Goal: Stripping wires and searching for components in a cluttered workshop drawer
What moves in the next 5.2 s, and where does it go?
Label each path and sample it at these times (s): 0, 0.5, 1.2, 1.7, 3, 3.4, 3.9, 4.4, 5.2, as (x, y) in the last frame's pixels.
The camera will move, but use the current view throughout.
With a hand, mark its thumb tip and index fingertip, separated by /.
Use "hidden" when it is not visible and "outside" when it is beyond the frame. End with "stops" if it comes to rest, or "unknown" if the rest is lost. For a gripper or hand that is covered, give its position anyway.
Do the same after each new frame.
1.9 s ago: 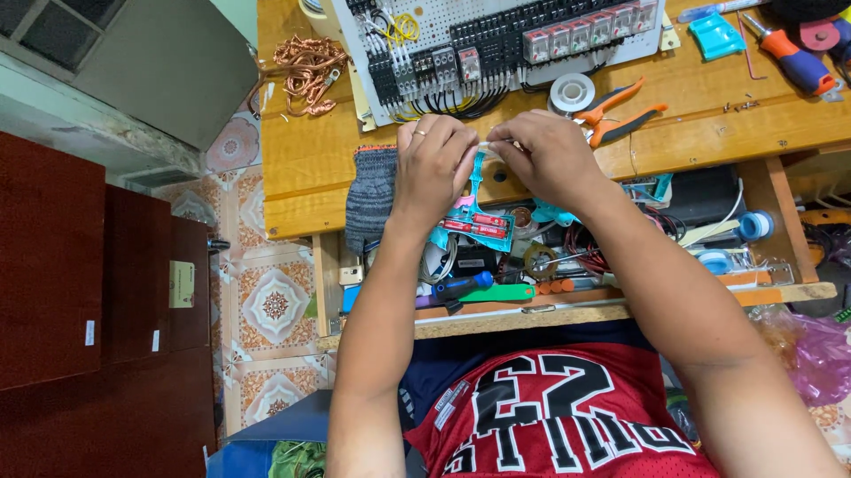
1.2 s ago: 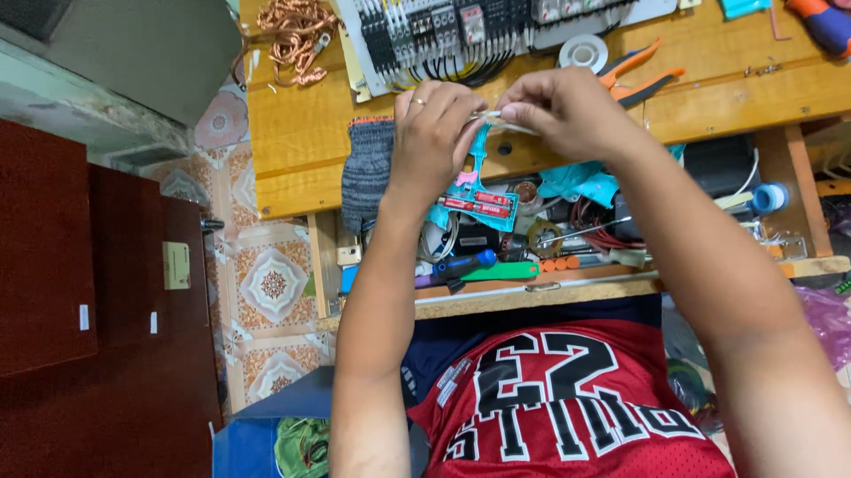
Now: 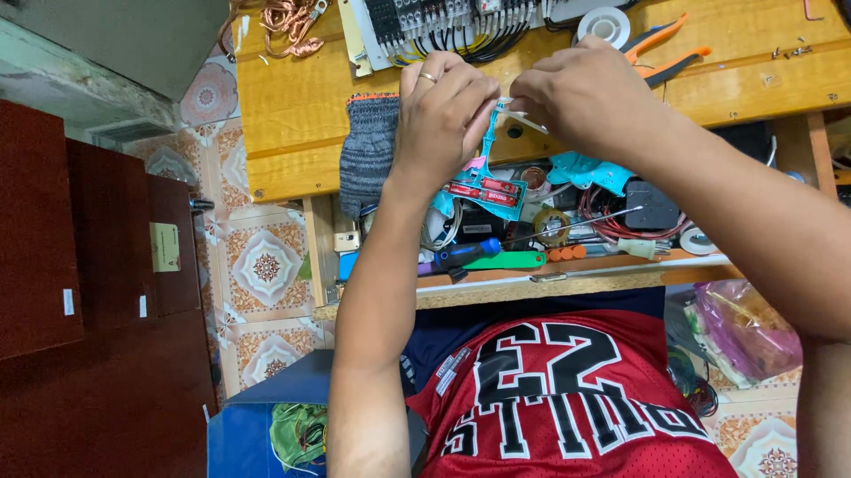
left hand: (497, 94)/(493, 92) (499, 95)/(495, 95) (501, 92)/(496, 86) (502, 93)/(494, 91) (504, 99)/(494, 92) (493, 87)/(492, 87) (496, 89)/(492, 90) (499, 87)/(494, 91) (503, 87)/(498, 75)
right hand: (517, 105)/(525, 96) (515, 104)/(520, 102) (516, 101)/(529, 90) (509, 106)/(516, 100) (517, 108)/(522, 98) (522, 79)/(538, 86) (517, 92)/(523, 94) (508, 93)/(510, 91) (517, 101)/(524, 92)

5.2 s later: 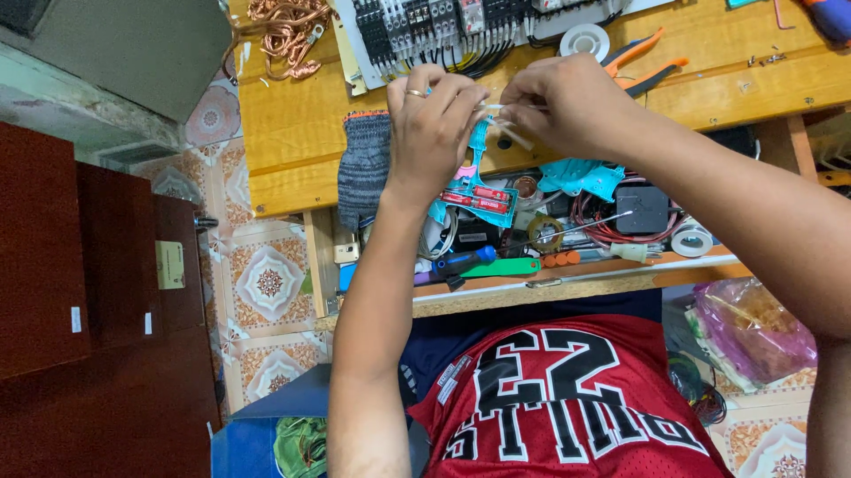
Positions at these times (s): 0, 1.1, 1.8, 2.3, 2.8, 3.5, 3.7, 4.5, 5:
bent white plastic tube: (499, 106) (495, 111) (487, 106) (513, 104) (493, 102) (489, 109) (488, 109) (538, 68) (527, 62)
left hand: (487, 103)/(483, 92) (486, 102)/(477, 110) (481, 102)/(483, 109) (483, 106)/(482, 102) (482, 96)/(478, 100) (486, 98)/(480, 103) (486, 100)/(481, 102) (471, 88)/(468, 88) (469, 92)/(464, 91)
right hand: (504, 116)/(510, 107) (498, 114)/(498, 112) (496, 113)/(493, 111) (511, 107)/(507, 101) (501, 101)/(514, 98) (498, 112)/(506, 115) (495, 110)/(506, 116) (532, 110)/(534, 57) (487, 84)/(486, 78)

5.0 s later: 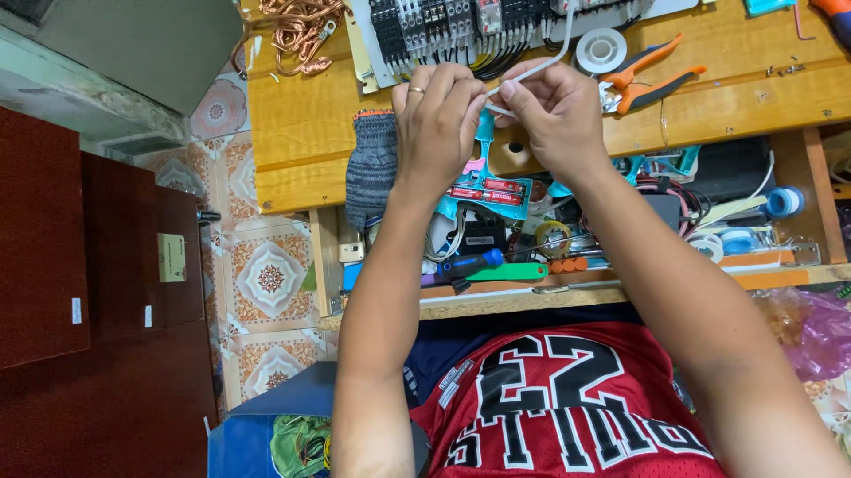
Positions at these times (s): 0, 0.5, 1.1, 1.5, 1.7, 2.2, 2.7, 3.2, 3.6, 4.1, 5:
turquoise and pink plastic toy gun: (476, 171) (468, 170) (471, 161) (438, 206) stops
bent white plastic tube: (543, 66) (539, 88) (577, 81) (533, 254) stops
yellow tape roll: (553, 239) (553, 239) (553, 239) (553, 239) (553, 239) (553, 239) (567, 224) (587, 202) (604, 227) (587, 243) (584, 242)
left hand: (484, 95)/(479, 94) (489, 98)/(485, 93) (508, 102)/(488, 76) (484, 230)/(461, 207) (463, 267)/(439, 252) (489, 288)/(473, 270) (532, 331)/(528, 304) (566, 287)/(551, 250) (615, 248)/(598, 239) (595, 258)/(594, 254) (602, 267)/(591, 258)
right hand: (502, 87)/(501, 82) (514, 99)/(518, 71) outside outside outside outside (578, 221)/(588, 227) (592, 190)/(594, 179) (636, 224)/(625, 214) (629, 244)/(622, 236) (612, 226)/(615, 234)

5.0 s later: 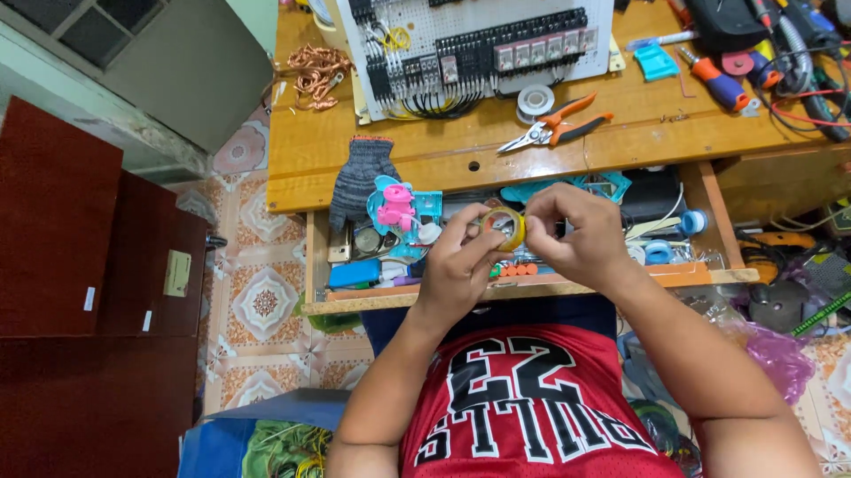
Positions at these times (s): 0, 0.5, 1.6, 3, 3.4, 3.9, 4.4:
yellow tape roll: (503, 228) (498, 226) (518, 232) (511, 236) (481, 217) hidden hidden
strip of yellow tape: hidden hidden hidden (529, 220) (531, 214) (522, 201) hidden
left hand: (516, 247)/(508, 240) (514, 241)/(503, 237) (521, 244)/(515, 244) (513, 257)/(514, 240) (506, 213)/(505, 198) (511, 188)/(504, 193) (512, 211)/(506, 206)
right hand: (523, 217)/(526, 222) (520, 211)/(517, 212) (541, 214)/(534, 215) (536, 214)/(553, 160) (559, 214)/(585, 192) (530, 229)/(565, 176) (518, 208)/(520, 201)

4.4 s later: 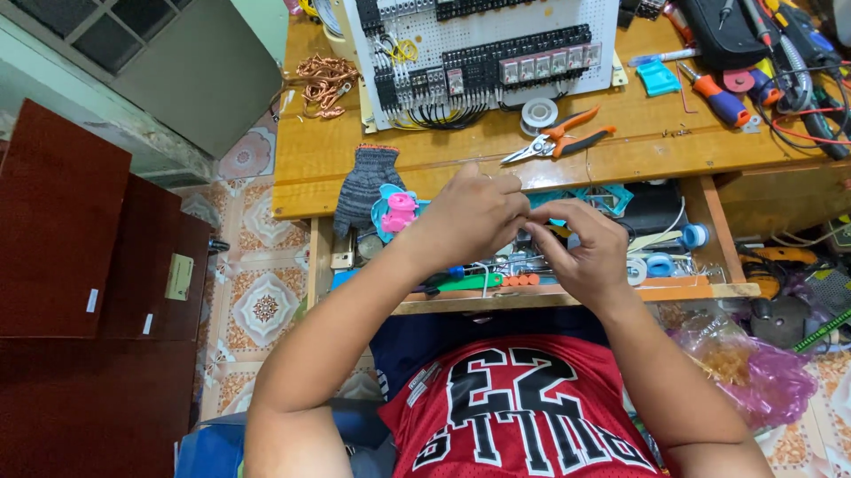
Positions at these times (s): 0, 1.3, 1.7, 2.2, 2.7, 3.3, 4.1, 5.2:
bent white plastic tube: (484, 271) (484, 271) (476, 262) (470, 257) (463, 234) (442, 243) (480, 215) (533, 143)
strip of yellow tape: hidden (502, 237) (460, 209) (456, 209) (463, 195) (442, 200) (509, 147) (525, 149)
left hand: (520, 223)/(514, 218) (349, 154)/(342, 144) (344, 165)/(341, 154) (446, 246)/(449, 246) (435, 239)/(434, 228) (444, 247)/(438, 230) (472, 239)/(454, 210) (518, 151)/(516, 134)
right hand: (526, 220)/(528, 213) (504, 252)/(512, 226) (462, 265)/(472, 213) (463, 261)/(464, 211) (469, 239)/(468, 190) (446, 252)/(442, 203) (495, 210)/(517, 140) (533, 165)/(542, 111)

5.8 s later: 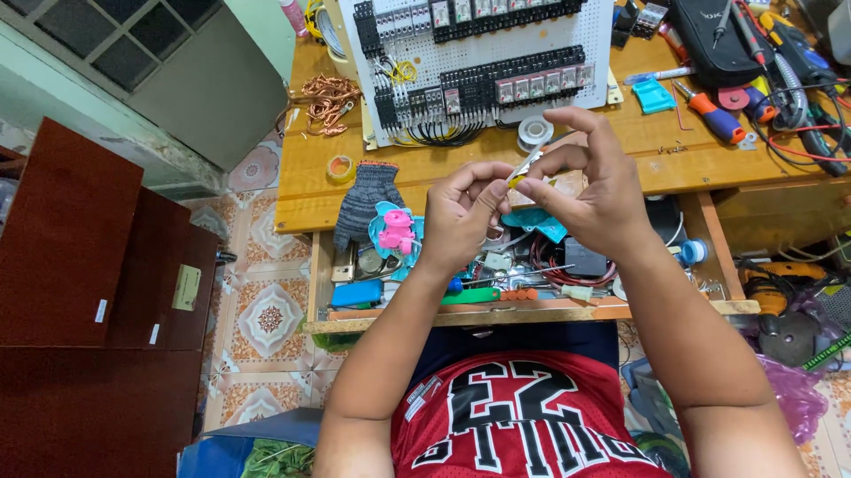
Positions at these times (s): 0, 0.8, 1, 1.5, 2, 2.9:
bent white plastic tube: (527, 163) (526, 164) (527, 164) (522, 160) (521, 169) (504, 171)
left hand: (505, 178)/(511, 169) (506, 180)/(510, 174) (498, 174)/(487, 155) (499, 185)/(502, 179) (509, 196)/(498, 192) (495, 184)/(496, 180)
right hand: (521, 184)/(546, 116) (528, 182)/(534, 145) (525, 180)/(533, 148) (525, 178)/(534, 145) (523, 193)/(531, 159) (512, 180)/(515, 160)

